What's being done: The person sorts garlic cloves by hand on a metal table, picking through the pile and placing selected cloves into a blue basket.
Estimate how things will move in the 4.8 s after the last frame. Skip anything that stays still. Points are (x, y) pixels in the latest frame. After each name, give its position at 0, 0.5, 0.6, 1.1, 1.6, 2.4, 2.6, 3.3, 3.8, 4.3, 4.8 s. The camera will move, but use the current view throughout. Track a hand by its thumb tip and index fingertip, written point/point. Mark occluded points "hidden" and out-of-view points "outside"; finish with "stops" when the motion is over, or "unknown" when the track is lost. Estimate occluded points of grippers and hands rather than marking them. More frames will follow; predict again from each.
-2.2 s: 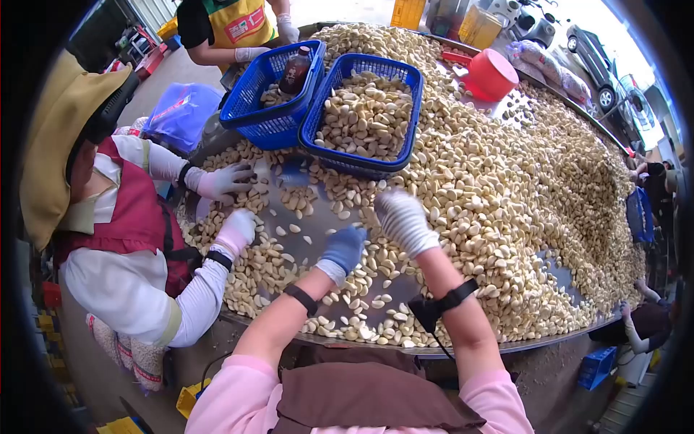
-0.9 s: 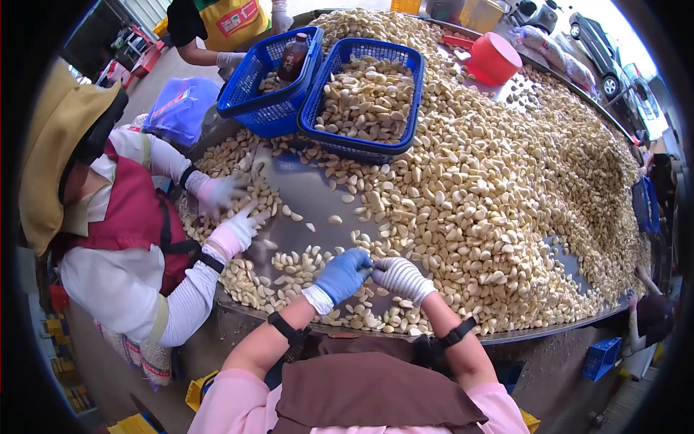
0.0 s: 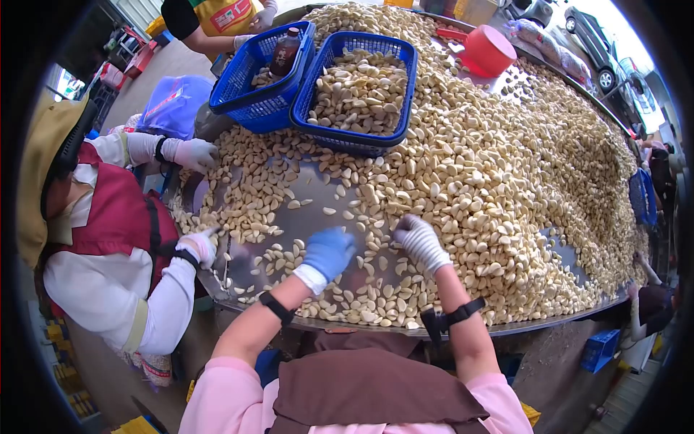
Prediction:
handful of garlic cloves: hidden hidden hidden hidden hidden (362, 268) (363, 278) (373, 274) (361, 217) hidden hidden
left hand: (347, 253)/(343, 245) (359, 237)/(361, 231) (359, 233)/(362, 230) (392, 253)/(394, 250) (371, 261)/(381, 255) (366, 251)/(371, 247) (372, 261)/(371, 270) (376, 264)/(382, 268) (352, 190)/(371, 195) (394, 238)/(400, 213) (389, 222)/(391, 203)
right hand: (394, 231)/(394, 228) (405, 244)/(406, 240) (407, 246)/(410, 244) (410, 244)/(407, 238) (410, 256)/(410, 250) (408, 277)/(406, 272) (403, 273)/(402, 271) (401, 265)/(403, 260) (405, 257)/(405, 249) (425, 245)/(426, 243) (411, 228)/(412, 225)

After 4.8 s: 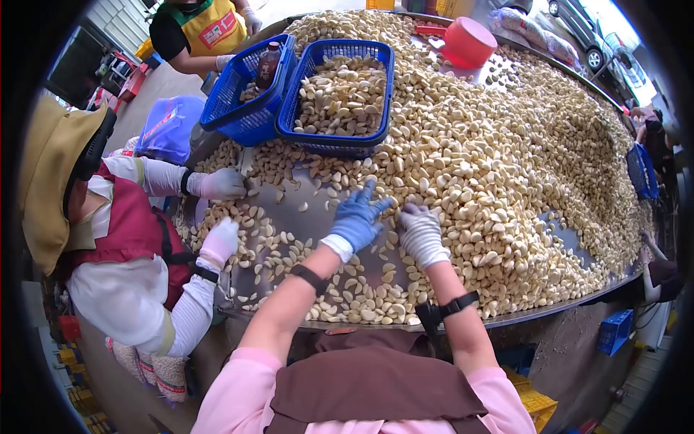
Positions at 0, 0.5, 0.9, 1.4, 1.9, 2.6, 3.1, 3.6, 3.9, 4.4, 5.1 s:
left hand: (380, 220)/(380, 202) (387, 265)/(399, 239) (304, 281)/(309, 268) (324, 223)/(322, 220) (350, 209)/(357, 211) (352, 213)/(356, 219) (423, 287)/(423, 289) (317, 296)/(309, 292) (338, 248)/(336, 244) (391, 262)/(394, 258) (366, 240)/(373, 243)
right hand: (402, 224)/(403, 221) (451, 307)/(467, 283) (372, 293)/(369, 276) (383, 278)/(382, 269) (419, 227)/(420, 222) (370, 152)/(368, 143) (463, 200)/(466, 188) (398, 272)/(399, 268) (397, 271)/(395, 263) (396, 282)/(399, 271) (375, 254)/(374, 243)

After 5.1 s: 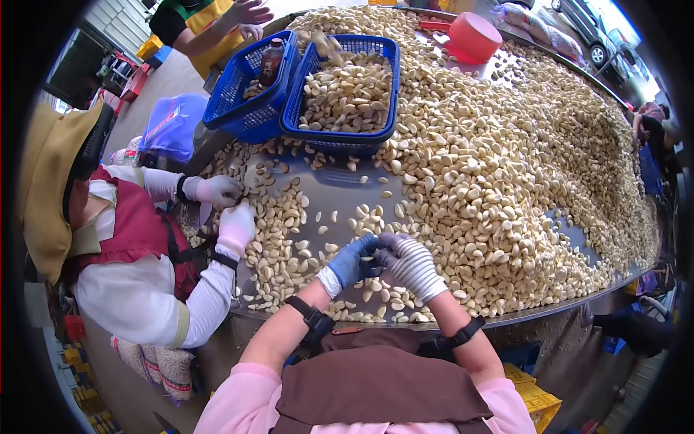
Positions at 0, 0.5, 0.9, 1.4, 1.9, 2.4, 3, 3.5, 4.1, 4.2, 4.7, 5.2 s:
handful of garlic cloves: hidden hidden hidden hidden hidden hidden hidden hidden hidden hidden (349, 289) (339, 262)
left hand: (374, 239)/(380, 242) (389, 214)/(383, 204) (370, 219)/(366, 218) (351, 266)/(351, 263) (372, 307)/(362, 299) (409, 310)/(397, 301) (420, 268)/(417, 248) (326, 241)/(321, 216) (363, 276)/(363, 270) (384, 282)/(383, 276) (360, 271)/(366, 281) (349, 247)/(355, 240)
right hand: (383, 253)/(382, 242) (419, 243)/(424, 238) (438, 211)/(440, 200) (372, 282)/(375, 271) (381, 287)/(384, 280) (400, 292)/(401, 296) (472, 333)/(485, 332) (427, 308)/(429, 301) (434, 260)/(439, 255) (444, 264)/(444, 259) (408, 280)/(414, 273) (433, 241)/(438, 229)

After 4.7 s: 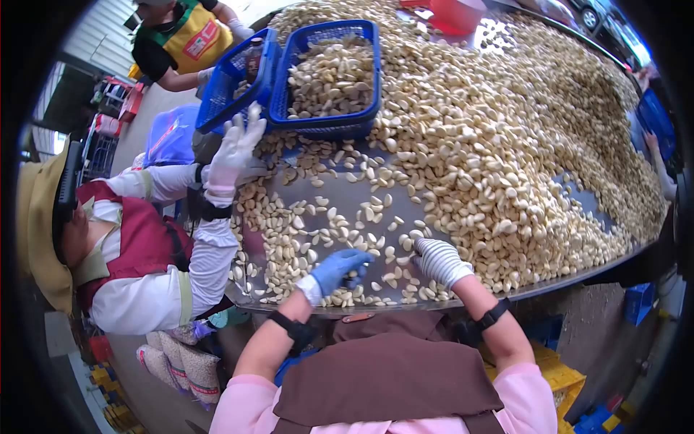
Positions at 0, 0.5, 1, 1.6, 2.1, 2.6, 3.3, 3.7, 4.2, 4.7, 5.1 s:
handful of garlic cloves: (354, 272) (339, 245) (344, 247) hidden hidden hidden hidden hidden hidden hidden hidden
left hand: (363, 253)/(371, 263) (348, 229)/(354, 222) (355, 223)/(361, 229) (352, 198)/(349, 187) (423, 252)/(410, 250) (388, 188)/(382, 174) (394, 251)/(398, 249) (415, 238)/(422, 238) (439, 254)/(446, 243) (439, 241)/(443, 237) (385, 302)/(410, 291)
right hand: (413, 259)/(419, 251) (436, 216)/(440, 203) (387, 272)/(387, 268) (415, 241)/(421, 237) (419, 233)/(412, 229) (478, 268)/(487, 244) (394, 265)/(405, 259) (413, 259)/(410, 264) (433, 271)/(427, 272) (464, 287)/(459, 289) (484, 324)/(485, 325)

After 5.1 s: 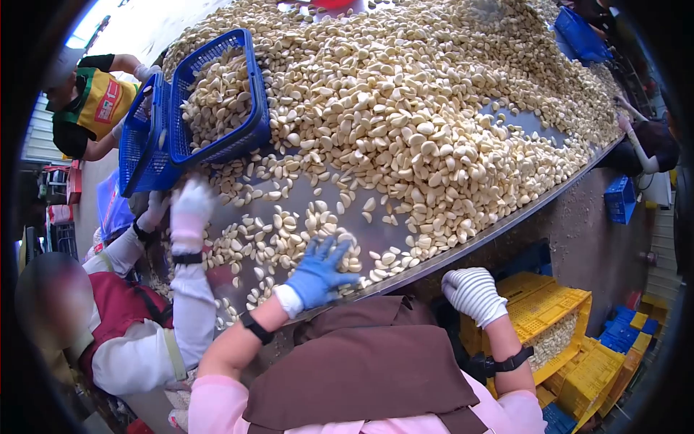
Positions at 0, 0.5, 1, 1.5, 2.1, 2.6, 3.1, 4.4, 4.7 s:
left hand: (337, 295)/(357, 277) (335, 271)/(340, 260) (348, 249)/(350, 251) (349, 252)/(349, 259) (343, 266)/(349, 258) (299, 230)/(302, 223) (355, 231)/(365, 226) (283, 220)/(282, 216) (304, 236)/(301, 229)
right hand: (446, 285)/(450, 285) (400, 249)/(408, 245) (347, 254)/(342, 236) (353, 252)/(345, 240) (394, 217)/(387, 210) (399, 220)/(391, 207) (396, 218)/(393, 207) (372, 221)/(370, 214) (348, 245)/(346, 241)

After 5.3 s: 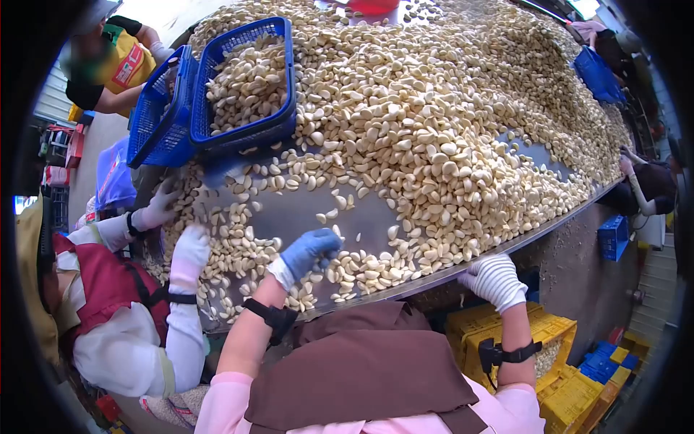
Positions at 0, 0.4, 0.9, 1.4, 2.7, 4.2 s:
left hand: (338, 241)/(342, 245) (292, 210)/(297, 204) (267, 276)/(260, 275) (384, 247)/(379, 238) (326, 236)/(333, 242) (352, 218)/(349, 204)
right hand: (461, 281)/(472, 277) (360, 282)/(352, 250) (381, 236)/(386, 223) (377, 243)/(377, 240) (425, 257)/(426, 251) (404, 268)/(418, 266)

